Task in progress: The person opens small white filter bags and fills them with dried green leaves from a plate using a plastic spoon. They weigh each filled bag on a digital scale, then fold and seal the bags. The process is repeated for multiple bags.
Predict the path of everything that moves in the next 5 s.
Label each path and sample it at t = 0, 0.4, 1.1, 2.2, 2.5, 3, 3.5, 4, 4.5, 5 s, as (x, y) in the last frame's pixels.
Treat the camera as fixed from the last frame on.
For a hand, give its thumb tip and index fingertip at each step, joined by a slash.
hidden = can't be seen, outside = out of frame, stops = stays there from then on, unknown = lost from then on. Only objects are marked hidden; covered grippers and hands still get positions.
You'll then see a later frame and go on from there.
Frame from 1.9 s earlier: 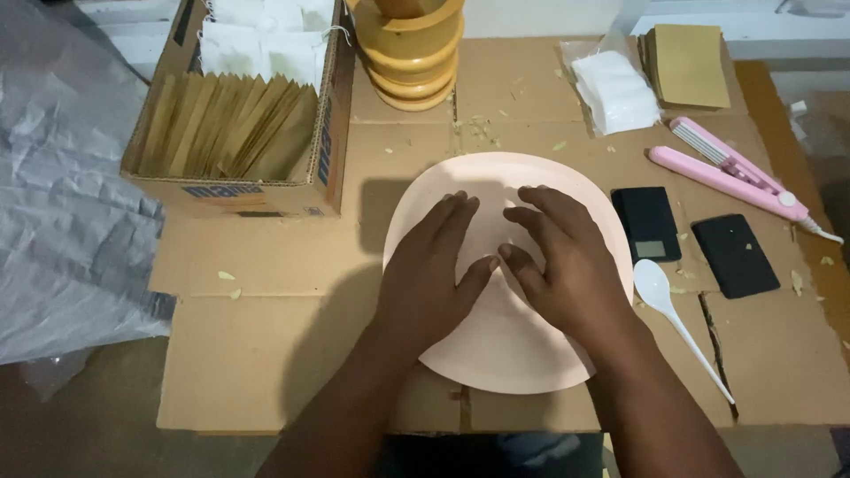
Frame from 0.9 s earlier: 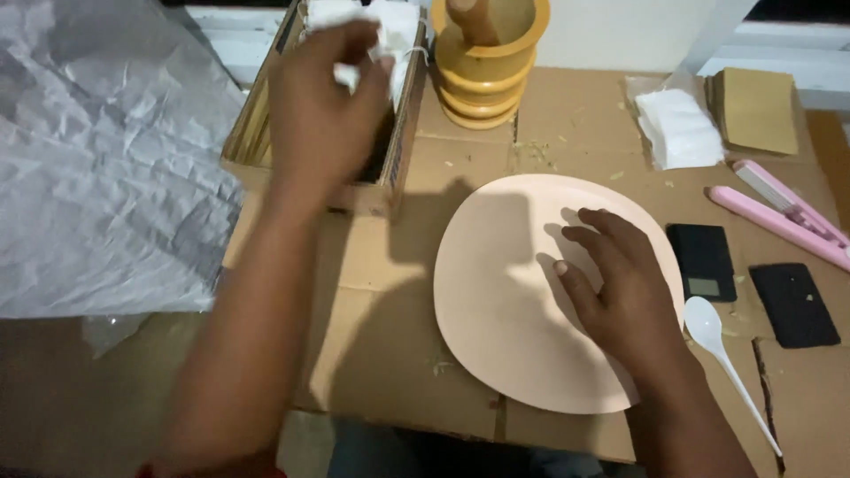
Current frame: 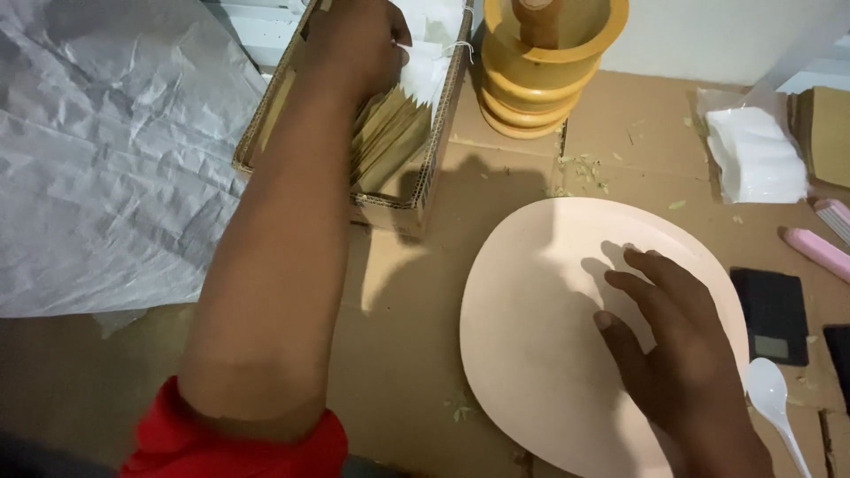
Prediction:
white plastic spoon: (784, 424) (784, 424) (784, 424) (801, 426) (810, 413) (652, 374) (805, 464) stops
left hand: (400, 54)/(402, 50) (397, 27)/(391, 28) unknown
right hand: (606, 318)/(615, 278) (609, 318)/(621, 278) (614, 315)/(622, 275) (811, 460)/(818, 432) (813, 450)/(823, 422) (664, 376)/(657, 352) (626, 310)/(616, 278) (639, 313)/(636, 287) (654, 315)/(646, 289) outside

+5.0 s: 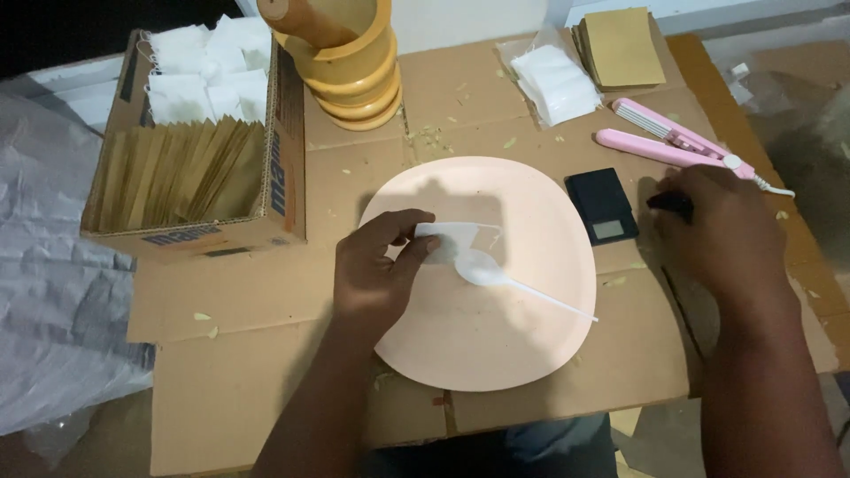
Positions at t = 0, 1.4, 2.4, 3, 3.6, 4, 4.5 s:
left hand: (428, 238)/(429, 220) (426, 239)/(426, 220) (429, 240)/(425, 223) (435, 245)/(430, 225) (436, 232)/(443, 221) stops
right hand: (662, 214)/(663, 187) (673, 225)/(661, 206) (641, 248)/(650, 216) (523, 240)/(522, 202) (484, 228)/(460, 214) (483, 226)/(462, 212) (484, 225)/(468, 211)

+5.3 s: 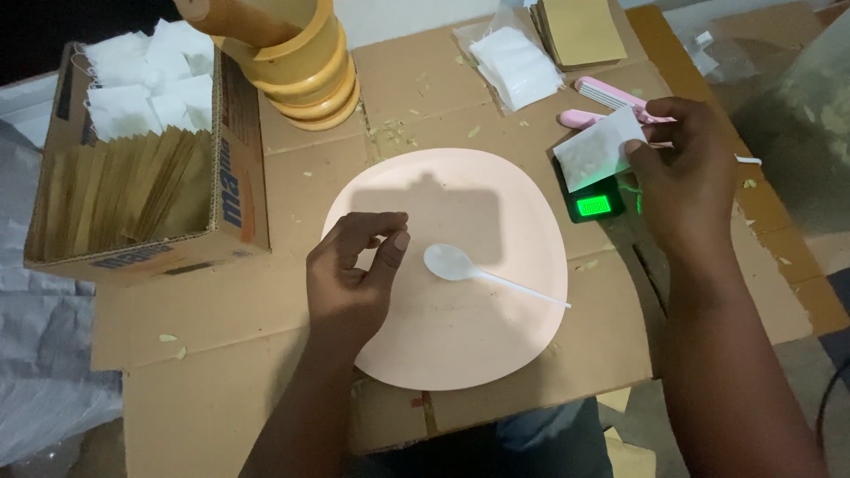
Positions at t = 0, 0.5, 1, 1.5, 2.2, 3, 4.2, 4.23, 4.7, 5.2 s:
small white filter bag with drawstring: (598, 149) (599, 162) (602, 166) (602, 166) (602, 166) (556, 135) (398, 247) (398, 247) (395, 245) (406, 250)
left hand: (400, 237)/(403, 225) (399, 238)/(404, 226) (398, 237)/(403, 226) (396, 237)/(402, 228) (398, 238)/(403, 226) (394, 237)/(398, 219) (381, 236)/(380, 226) (381, 235)/(380, 226) (379, 235)/(377, 226) (390, 241)/(391, 230)
right hand: (634, 146)/(650, 112) (640, 158)/(649, 139) (670, 152)/(673, 145) (735, 142)/(727, 140) (664, 149)/(671, 140) (601, 116)/(609, 77) (637, 206)/(625, 176) (635, 210)/(628, 180) (616, 226)/(625, 196) (602, 220)/(602, 190)

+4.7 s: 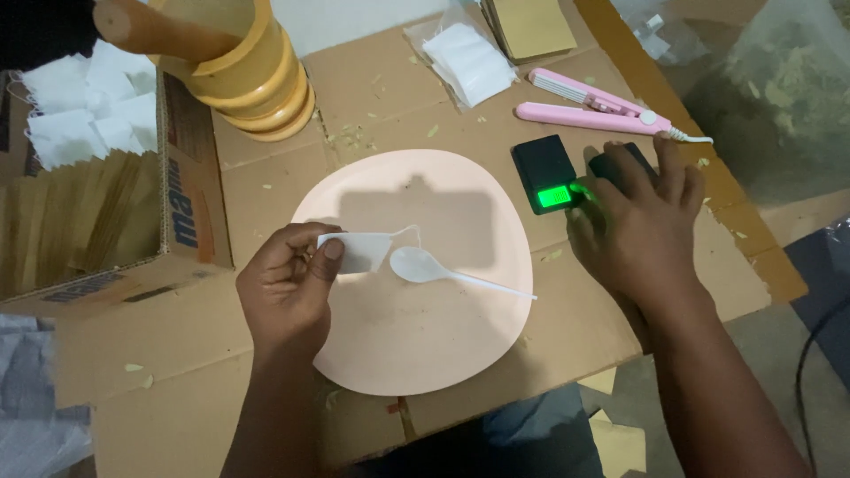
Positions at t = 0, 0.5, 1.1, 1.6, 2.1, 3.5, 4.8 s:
small white filter bag with drawstring: (356, 252) (369, 256) (419, 245) (551, 145) (557, 155) stops
left hand: (336, 244)/(334, 235) (349, 248)/(350, 238) (373, 257)/(362, 229) (370, 253)/(366, 230) stops
right hand: (576, 214)/(583, 185) (557, 211)/(556, 181) (434, 237)/(424, 206) (573, 132)/(579, 115) (589, 142)/(596, 125) (607, 128)/(613, 126) (602, 141)/(599, 125)

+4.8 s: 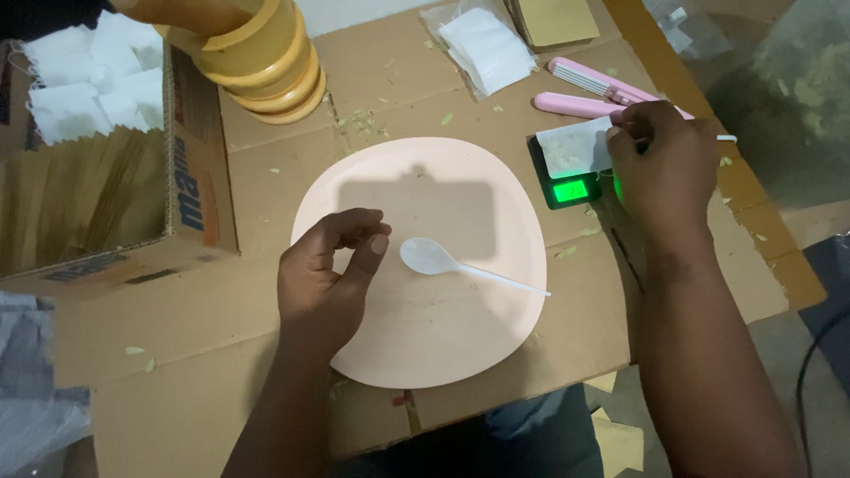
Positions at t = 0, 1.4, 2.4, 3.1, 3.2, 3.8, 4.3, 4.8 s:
small white filter bag with drawstring: (578, 147) (362, 232) (363, 216) (352, 206) (354, 200) (351, 201) (372, 210) (375, 216)
white plastic spoon: (461, 267) (461, 267) (461, 267) (461, 267) (461, 267) (473, 238) (471, 185) (456, 193)
left hand: (379, 239)/(377, 220) (365, 229)/(357, 211) (367, 226)/(347, 183) (356, 229)/(330, 176) (349, 230)/(323, 177) (347, 231)/(325, 182) (367, 238)/(353, 187) (368, 244)/(355, 187)
right hand: (623, 134)/(620, 117) (383, 204)/(373, 189) (384, 208)/(380, 207) (386, 194)/(380, 190) (400, 184)/(398, 171) (487, 249)/(500, 242) (487, 189)/(485, 178) (469, 191)/(457, 187)

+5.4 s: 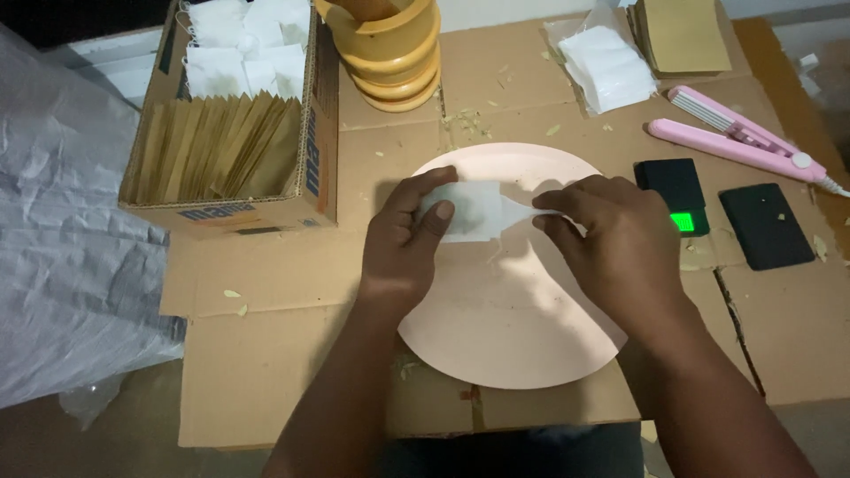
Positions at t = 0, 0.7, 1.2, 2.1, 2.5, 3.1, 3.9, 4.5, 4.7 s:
small white filter bag with drawstring: (462, 211) (482, 210) (481, 214) (477, 205) (472, 203) (454, 191) (438, 179) (455, 190) (454, 191)
white plastic spoon: (537, 211) (538, 210) (536, 217) (534, 209) (535, 208) (560, 201) (562, 209) (578, 187) (571, 193)
small bunch of dried green leaves: hidden hidden hidden hidden hidden (511, 193) (497, 255) stops
left hand: (445, 207)/(448, 176) (462, 224)/(465, 176) (458, 217)/(466, 178) (444, 209)/(453, 168) (438, 207)/(446, 164) (422, 201)/(426, 159) (406, 193)/(404, 151) (424, 196)/(426, 160) (425, 197)/(426, 162)
right hand: (543, 217)/(541, 204) (543, 216)/(542, 200) (535, 225)/(532, 209) (543, 218)/(534, 200) (541, 215)/(536, 199) (555, 207)/(553, 189) (571, 218)/(563, 201) (580, 186)/(583, 175) (569, 196)/(571, 187)

